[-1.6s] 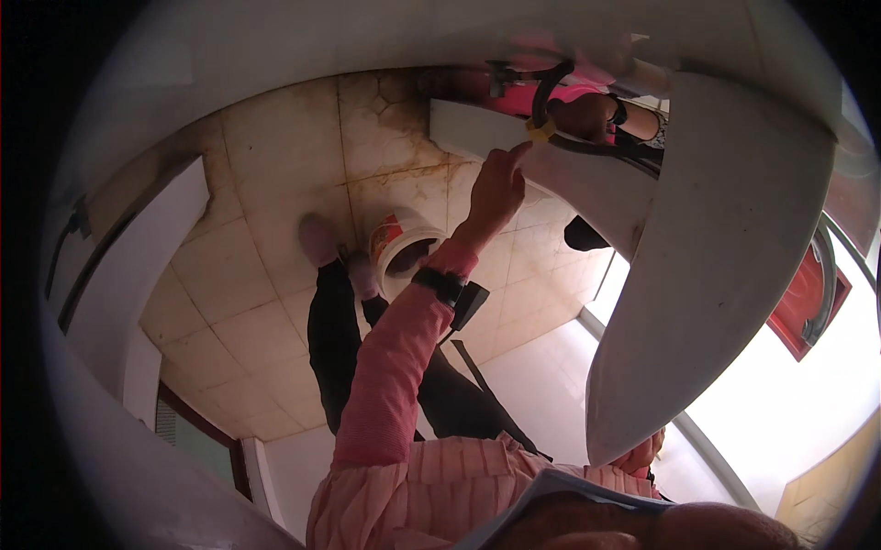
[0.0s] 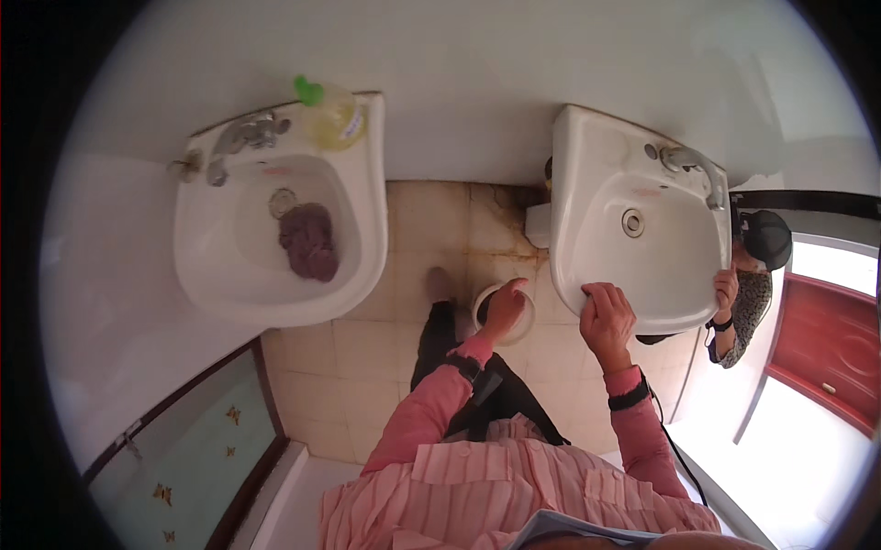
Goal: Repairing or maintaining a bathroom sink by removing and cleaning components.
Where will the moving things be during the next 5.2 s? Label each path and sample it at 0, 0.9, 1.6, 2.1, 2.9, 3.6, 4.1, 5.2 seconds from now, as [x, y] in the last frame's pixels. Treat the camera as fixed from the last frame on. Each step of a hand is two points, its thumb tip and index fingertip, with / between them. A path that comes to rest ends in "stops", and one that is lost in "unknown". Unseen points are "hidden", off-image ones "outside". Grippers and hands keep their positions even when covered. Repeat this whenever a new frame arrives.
left hand: [519, 293]/[525, 281] [456, 340]/[465, 323] [465, 345]/[475, 328] [542, 308]/[558, 280] [575, 277]/[597, 246] [571, 278]/[596, 244] [571, 283]/[596, 247] [572, 290]/[597, 252]
right hand: [597, 301]/[592, 291] [576, 278]/[575, 271] [579, 274]/[581, 263] [604, 336]/[613, 312] [558, 453]/[556, 447] [583, 428]/[582, 421] [589, 420]/[587, 413] [588, 421]/[585, 414]

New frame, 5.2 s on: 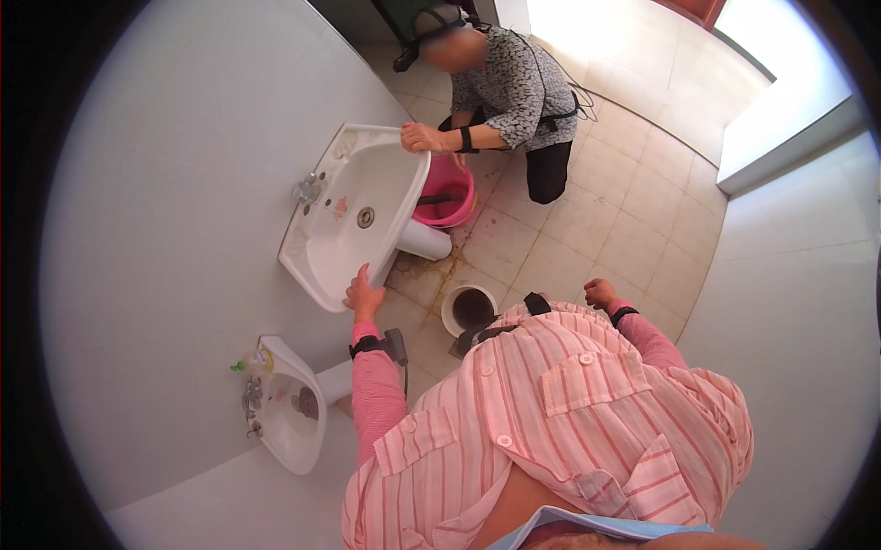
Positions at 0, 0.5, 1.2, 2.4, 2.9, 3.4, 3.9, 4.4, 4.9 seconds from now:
left hand: [382, 290]/[365, 264] [382, 290]/[366, 265] [382, 284]/[375, 272] stops
right hand: [588, 292]/[583, 289] [583, 286]/[581, 276] [410, 201]/[391, 194] [384, 215]/[382, 213] [402, 237]/[408, 231] [406, 221]/[410, 218] [406, 217]/[408, 218] [411, 224]/[408, 220] [411, 223]/[407, 218]

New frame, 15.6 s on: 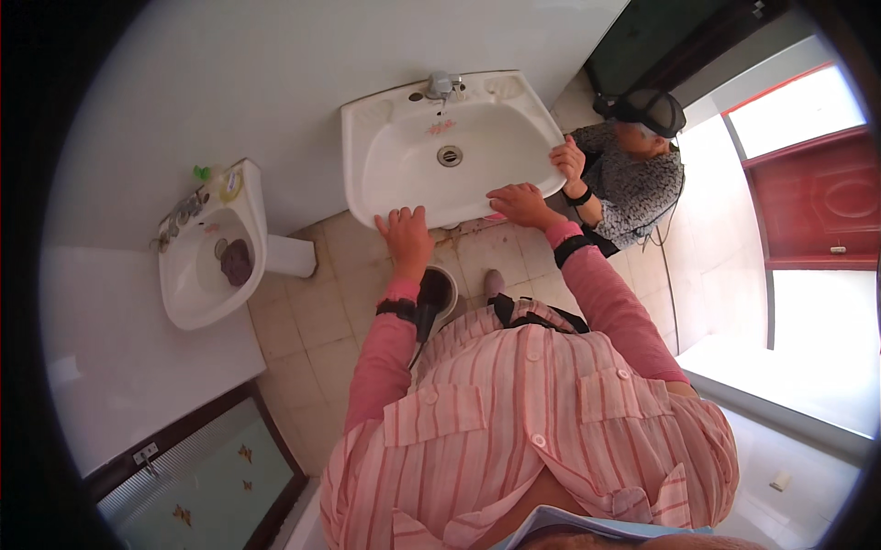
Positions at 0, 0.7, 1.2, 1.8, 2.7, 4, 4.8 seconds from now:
clear soap bottle with green pump: [226, 184] [226, 184] [226, 184] [226, 184] [226, 184] [224, 180] [354, 300]
left hand: [420, 228]/[421, 211] [406, 238]/[410, 209] [392, 308]/[391, 294] [404, 320]/[406, 309] [363, 343]/[365, 333] [318, 385]/[318, 377] [336, 324]/[346, 316]
right hand: [496, 209]/[493, 201] [496, 207]/[491, 199] [499, 201]/[495, 194] [499, 200]/[496, 194] [363, 190]/[356, 171] [225, 157]/[219, 159] [361, 277]/[373, 284]

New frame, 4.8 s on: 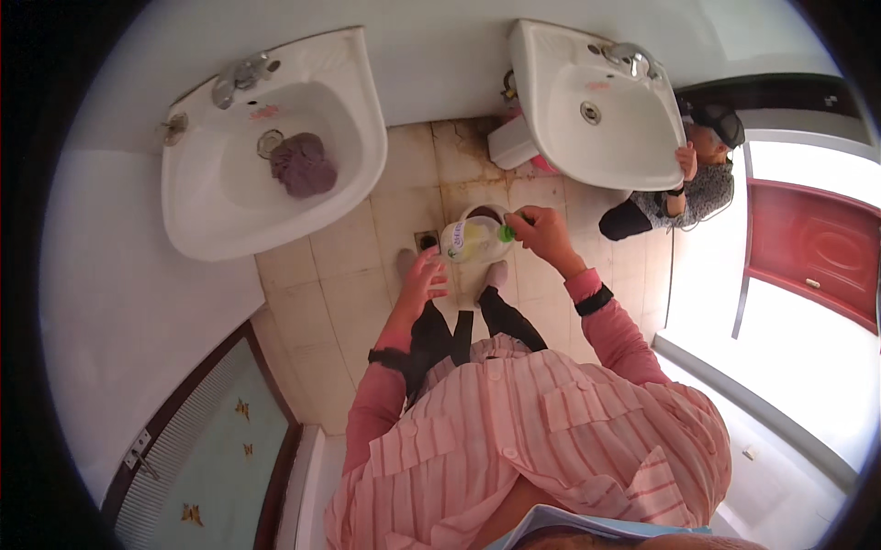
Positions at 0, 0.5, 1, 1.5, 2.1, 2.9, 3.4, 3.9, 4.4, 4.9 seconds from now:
clear soap bottle with green pump: [476, 239] [496, 284] [487, 289] stops
left hand: [434, 262]/[437, 252] [465, 267]/[477, 262] [467, 276]/[477, 276] [466, 273]/[472, 277] [470, 267]/[478, 268] [465, 271]/[473, 273] [464, 272]/[473, 274] [468, 272]/[476, 267] stops
right hand: [510, 217]/[516, 226] [525, 265]/[526, 276] [515, 263]/[494, 268] [507, 262]/[488, 269] [521, 260]/[495, 263] [507, 266]/[487, 269] [507, 266]/[487, 267] [504, 275]/[491, 265] [501, 277]/[490, 267] [501, 284]/[510, 269]

